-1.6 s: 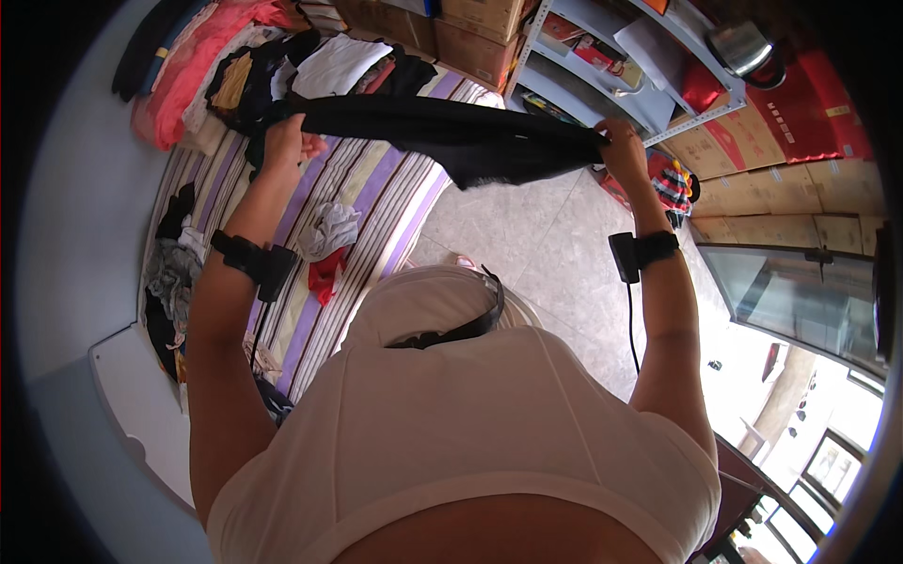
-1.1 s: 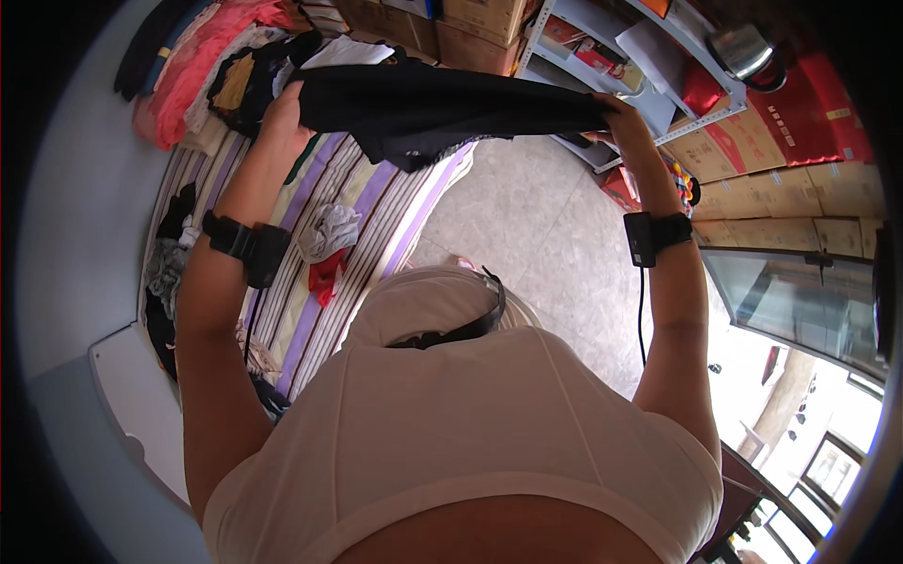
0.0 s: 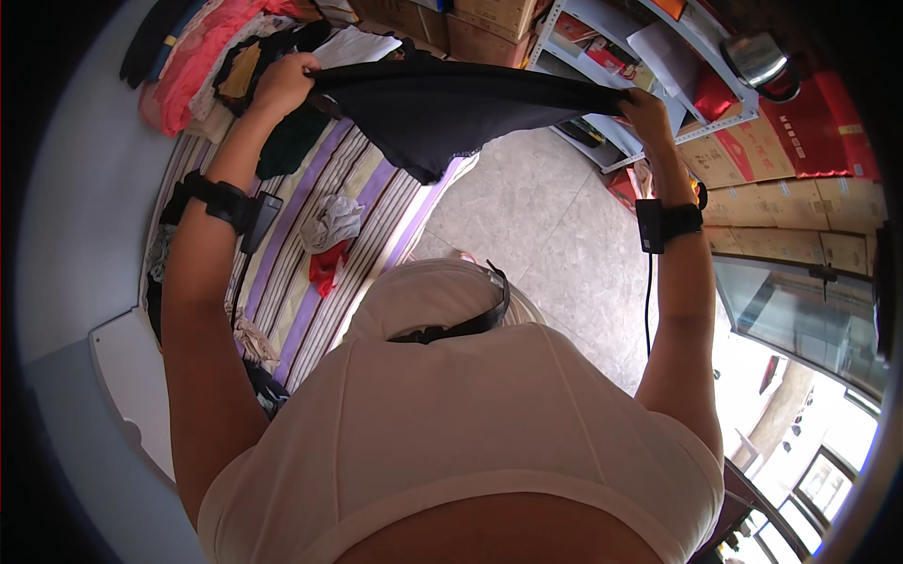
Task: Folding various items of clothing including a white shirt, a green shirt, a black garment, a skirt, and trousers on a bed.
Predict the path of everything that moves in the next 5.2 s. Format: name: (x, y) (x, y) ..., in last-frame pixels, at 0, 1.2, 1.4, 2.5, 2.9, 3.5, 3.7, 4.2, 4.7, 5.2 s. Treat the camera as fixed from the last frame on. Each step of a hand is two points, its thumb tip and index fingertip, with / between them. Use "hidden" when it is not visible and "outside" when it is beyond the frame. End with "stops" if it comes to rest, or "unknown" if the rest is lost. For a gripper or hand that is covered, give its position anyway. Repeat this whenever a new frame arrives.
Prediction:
black garment: (444, 110) (475, 140) (451, 155) (371, 207) (387, 204) (398, 222) (395, 224) (386, 195) (463, 217) (636, 206)
left hand: (312, 80)/(317, 70) (313, 158)/(316, 163) (301, 129)/(305, 127) (290, 283)/(292, 271) (291, 230)/(292, 227) (338, 238)/(346, 246) (333, 233)/(340, 241) (348, 182)/(343, 176) (429, 195)/(437, 188) (482, 164)/(480, 166)
right hand: (620, 100)/(615, 94) (620, 124)/(610, 124) (602, 124)/(590, 129) (449, 201)/(441, 200) (429, 168)/(427, 171) (423, 201)/(438, 193) (430, 203)/(447, 190) (381, 171)/(376, 169) (465, 205)/(466, 203) (670, 201)/(674, 196)

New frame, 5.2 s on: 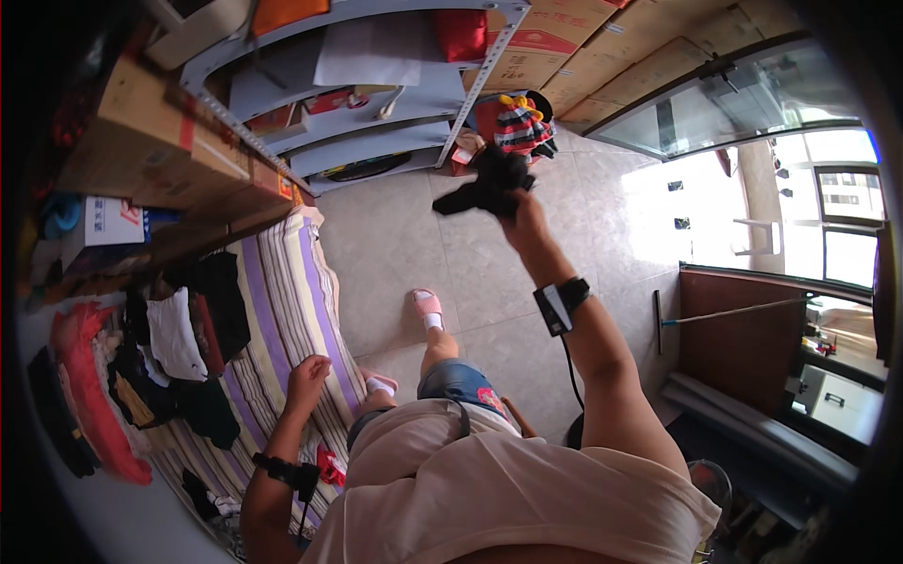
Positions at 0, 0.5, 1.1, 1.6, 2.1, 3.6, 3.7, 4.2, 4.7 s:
black garment: (491, 183) (530, 127) (530, 127) hidden hidden hidden hidden hidden hidden
teal and orange patterned garment: (244, 539) (244, 539) (244, 539) (244, 539) (244, 539) (263, 542) (265, 544) outside (301, 563)
left hand: (331, 359)/(332, 357) (349, 361)/(350, 360) (339, 420)/(340, 419) (326, 503)/(325, 501) (307, 518)/(304, 518) (326, 512)/(330, 507) (309, 520)/(315, 514) (291, 536)/(282, 543) (314, 562)/(309, 541)
right hand: (514, 196)/(514, 183) (491, 187)/(486, 185) (395, 241)/(394, 246) (286, 358)/(290, 355) (296, 425)/(276, 426) (290, 495)/(290, 488) (286, 502)/(286, 500) (272, 556)/(277, 558) (227, 506)/(210, 504)

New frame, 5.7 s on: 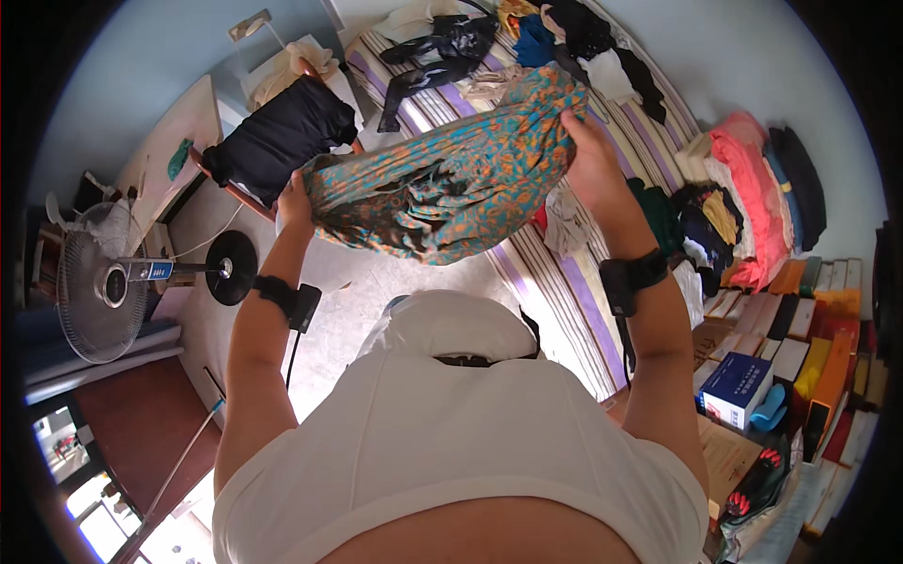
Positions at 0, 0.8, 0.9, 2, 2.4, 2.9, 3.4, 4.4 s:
teal and orange patterned garment: (444, 183) (402, 179) (412, 180) (476, 318) (464, 376) (398, 426) (351, 407) (379, 477)
left hand: (294, 172)/(307, 175) (390, 205)/(382, 184) (388, 201)/(383, 187) (326, 335)/(317, 328) (418, 315)/(407, 294) (288, 353)/(312, 319) (223, 363)/(234, 345) (312, 379)/(344, 346)
right hand: (565, 115)/(542, 105) (436, 89)/(406, 87) (450, 77)/(421, 75) (542, 145)/(501, 150) (410, 276)/(377, 293) (397, 315)/(378, 297) (371, 285)/(381, 275) (278, 429)/(268, 419)

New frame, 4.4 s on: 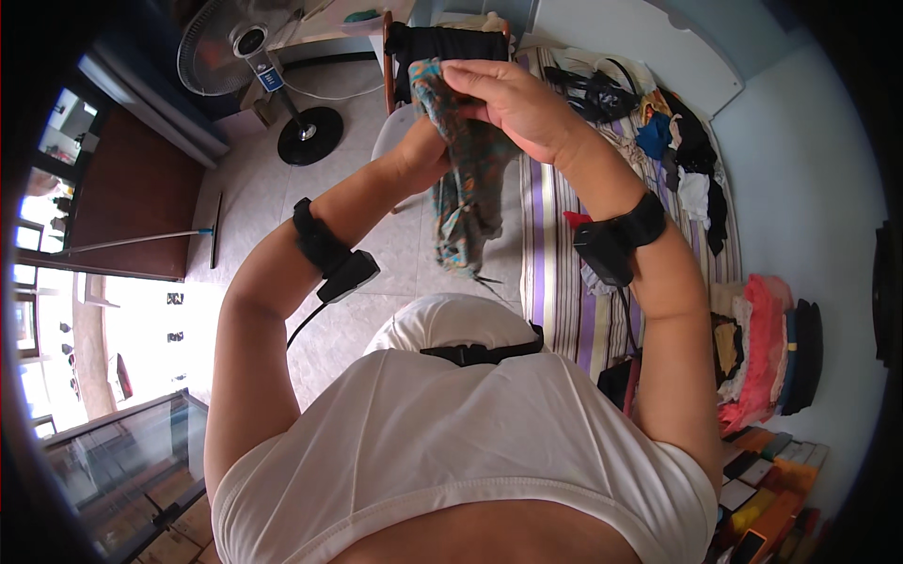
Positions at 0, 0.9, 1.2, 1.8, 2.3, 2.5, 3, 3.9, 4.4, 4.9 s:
teal and orange patterned garment: (463, 176) (455, 162) (452, 148) (465, 167) (485, 132) (468, 126) (510, 138) (463, 152) (421, 157) (481, 264)
left hand: (470, 97)/(495, 110) (450, 138)/(481, 106) (399, 75)/(427, 80) (487, 98)/(499, 82) (479, 198)/(495, 211) (484, 191)/(489, 181) (447, 171)/(467, 172) (267, 58)/(277, 45) (219, 4)/outside (371, 250)/(389, 268)
right hand: (455, 68)/(431, 75) (456, 156)/(438, 148) (548, 76)/(516, 70) (508, 89)/(496, 83) outside outside (649, 39)/(634, 17) (675, 121)/(670, 122) (674, 155)/(652, 145) (576, 266)/(550, 275)

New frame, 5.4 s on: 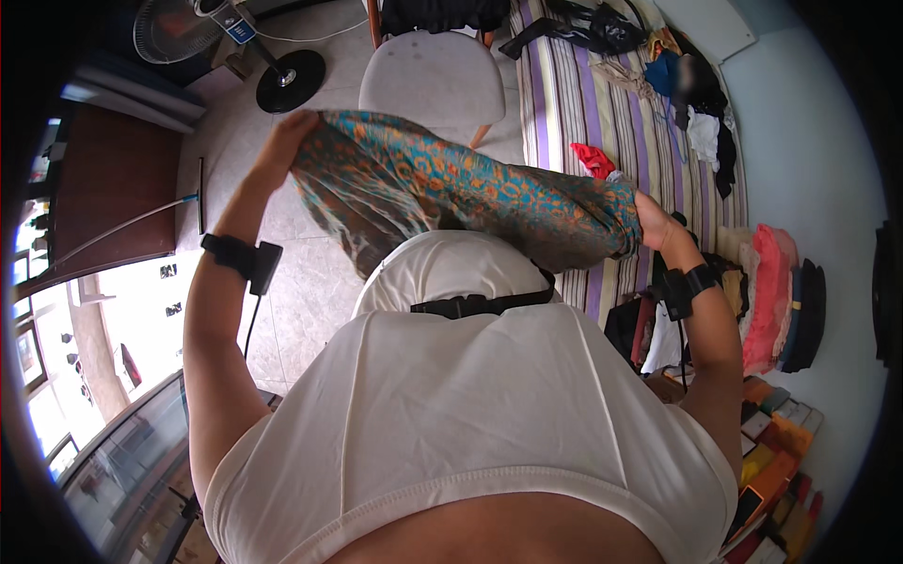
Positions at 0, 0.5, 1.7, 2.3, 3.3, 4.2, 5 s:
teal and orange patterned garment: (459, 190) (447, 186) (580, 243) (719, 186) (609, 185) (583, 192) (605, 234)
left hand: (316, 118)/(324, 122) (323, 82)/(327, 88) (579, 114)/(583, 120) (738, 57)/(748, 65) (589, 91)/(590, 95) (571, 108)/(567, 107) (610, 192)/(606, 188)
right hand: (617, 184)/(594, 196) (614, 228)/(603, 201) (638, 367)/(639, 359) (758, 330)/(764, 324) (636, 289)/(636, 288) (599, 275)/(595, 285) (623, 284)/(606, 275)

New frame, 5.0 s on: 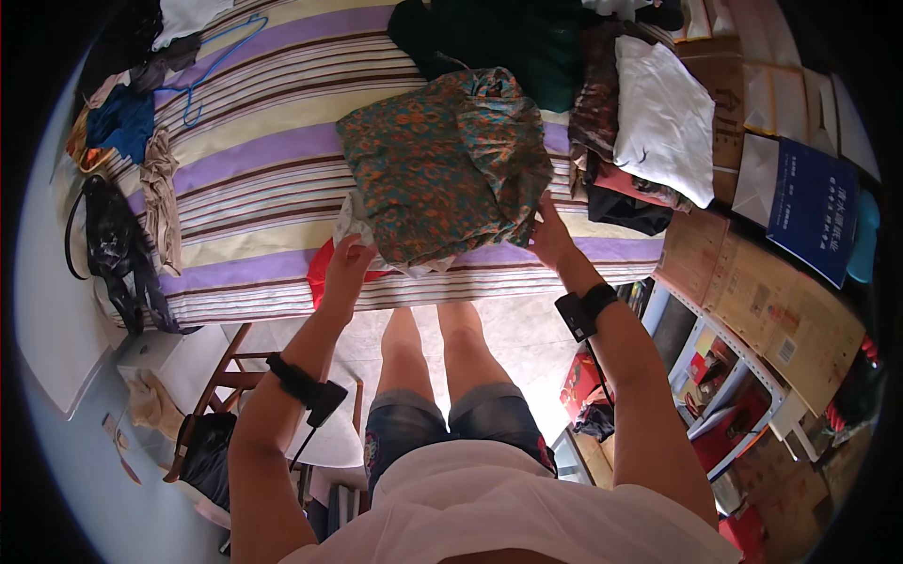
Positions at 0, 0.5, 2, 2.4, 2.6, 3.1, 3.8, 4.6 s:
teal and orange patterned garment: (444, 169) (498, 152) (678, 125) stops
beige garment: (159, 197) (159, 197) (178, 158) (201, 207) (202, 232) (209, 317) outside (273, 457)
left hand: (376, 251)/(367, 239) (427, 207)/(418, 172) (176, 163)/(155, 161) (185, 219)/(189, 202) (173, 256)/(184, 229) (124, 287)/(120, 257) unknown
right hand: (549, 191)/(522, 199) (576, 158)/(557, 147) (414, 308)/(407, 281) (283, 293)/(280, 260) (229, 297)/(223, 246) (247, 370)/(249, 332) outside/(715, 513) (739, 254)/(740, 206)

